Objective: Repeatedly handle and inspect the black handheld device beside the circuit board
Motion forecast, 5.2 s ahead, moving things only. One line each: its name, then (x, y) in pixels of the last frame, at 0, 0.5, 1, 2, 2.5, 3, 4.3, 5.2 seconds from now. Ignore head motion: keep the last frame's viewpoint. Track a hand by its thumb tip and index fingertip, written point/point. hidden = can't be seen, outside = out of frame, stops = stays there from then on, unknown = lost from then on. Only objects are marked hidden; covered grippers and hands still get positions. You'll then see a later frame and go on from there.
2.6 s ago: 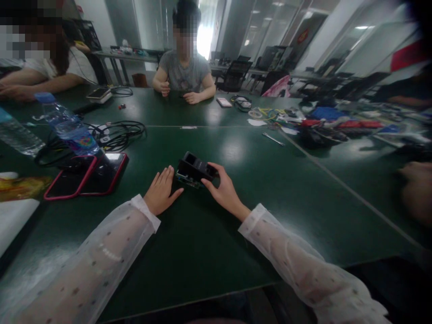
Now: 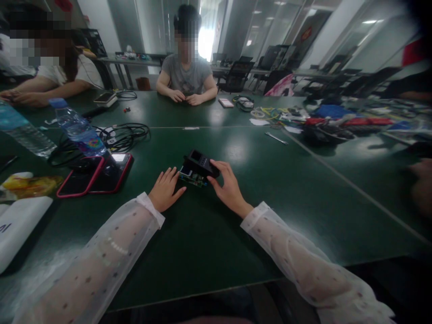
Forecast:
black handheld device casing: (201, 166) (195, 177) (197, 177) (197, 177) (197, 177) (197, 177) (193, 179) (195, 180)
left hand: (186, 187)/(180, 173) (186, 187)/(177, 167) (186, 188)/(179, 165) (186, 188)/(179, 164) (186, 188)/(180, 164) (186, 188)/(179, 164) (177, 175)/(176, 167) (179, 178)/(178, 167)
right hand: (211, 177)/(211, 160) (203, 188)/(199, 171) (203, 189)/(204, 168) (203, 189)/(203, 171) (202, 189)/(203, 171) (203, 189)/(203, 171) (205, 185)/(203, 172) (210, 183)/(210, 170)

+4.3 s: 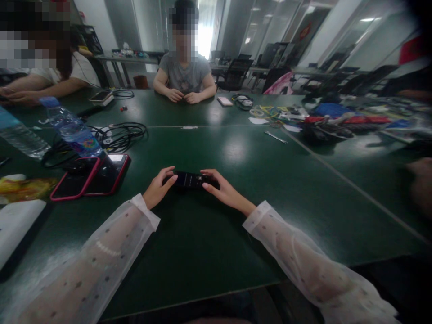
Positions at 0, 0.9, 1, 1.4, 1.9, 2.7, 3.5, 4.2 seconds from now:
black handheld device casing: (192, 180) (193, 181) (193, 181) (194, 182) (195, 181) (197, 183) (201, 173) (201, 166)
left hand: (175, 176)/(174, 167) (177, 179)/(176, 168) (177, 179)/(177, 168) (176, 178)/(177, 170) (176, 178)/(178, 171) (177, 176)/(179, 171) (184, 189)/(180, 171) unknown
right hand: (204, 186)/(201, 172) (209, 184)/(209, 171) (209, 183)/(209, 171) (209, 183)/(206, 173) (208, 182)/(204, 175) (203, 195)/(200, 176) (204, 182)/(209, 169) (206, 177)/(210, 163)

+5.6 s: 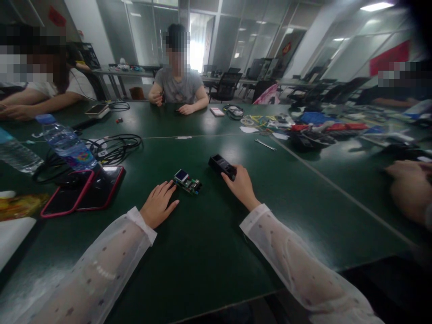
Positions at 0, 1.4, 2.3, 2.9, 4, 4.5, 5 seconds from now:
black handheld device casing: (223, 167) (222, 169) (190, 179) (190, 182) (189, 189) stops
left hand: (179, 201)/(176, 186) (178, 201)/(176, 187) (178, 201)/(177, 187) (178, 200)/(173, 177) stops
right hand: (223, 174)/(230, 167) (222, 175)/(229, 168) (199, 190)/(197, 173) (195, 195)/(192, 179) stops

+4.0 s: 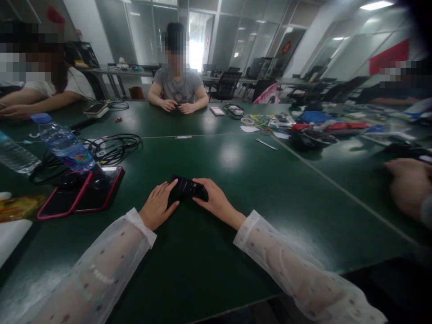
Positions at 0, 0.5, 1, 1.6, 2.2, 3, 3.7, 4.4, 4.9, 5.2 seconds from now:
black handheld device casing: (190, 189) (189, 189) (190, 187) (192, 183) (239, 153) (235, 165) stops
right hand: (196, 198)/(193, 181) (197, 198)/(193, 181) (196, 198)/(195, 179) (197, 195)/(198, 175) (238, 164)/(250, 152) (235, 173)/(244, 163) stops

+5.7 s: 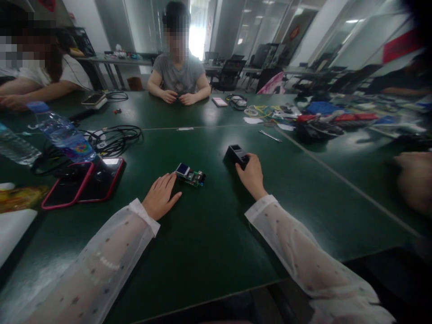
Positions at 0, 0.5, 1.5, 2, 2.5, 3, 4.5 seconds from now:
black handheld device casing: (237, 157) (237, 157) (192, 172) (194, 176) (194, 177) (186, 186) (188, 180)
left hand: (182, 193)/(177, 175) (182, 192)/(175, 175) (182, 193)/(175, 172) (180, 192)/(178, 168) (180, 192)/(179, 168) (175, 184)/(169, 168) (174, 177)/(174, 175)
right hand: (238, 164)/(245, 155) (238, 165)/(245, 155) (201, 183)/(200, 165) (198, 188)/(198, 167) (198, 188)/(198, 169) (198, 193)/(192, 179) (196, 194)/(198, 173)

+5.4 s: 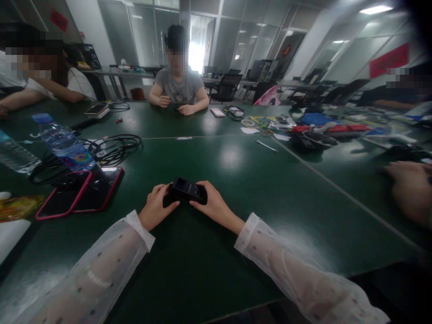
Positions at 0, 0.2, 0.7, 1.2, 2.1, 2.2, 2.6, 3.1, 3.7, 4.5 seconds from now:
black handheld device casing: (188, 191) (190, 189) (192, 188) (191, 187) (233, 163) (232, 164) (233, 164) (233, 167) stops
right hand: (194, 203)/(196, 186) (194, 200)/(197, 184) (197, 199)/(197, 178) (196, 199)/(196, 178) (234, 169)/(242, 158) (233, 170)/(241, 159) (233, 170)/(241, 160) (232, 173)/(242, 163) stops

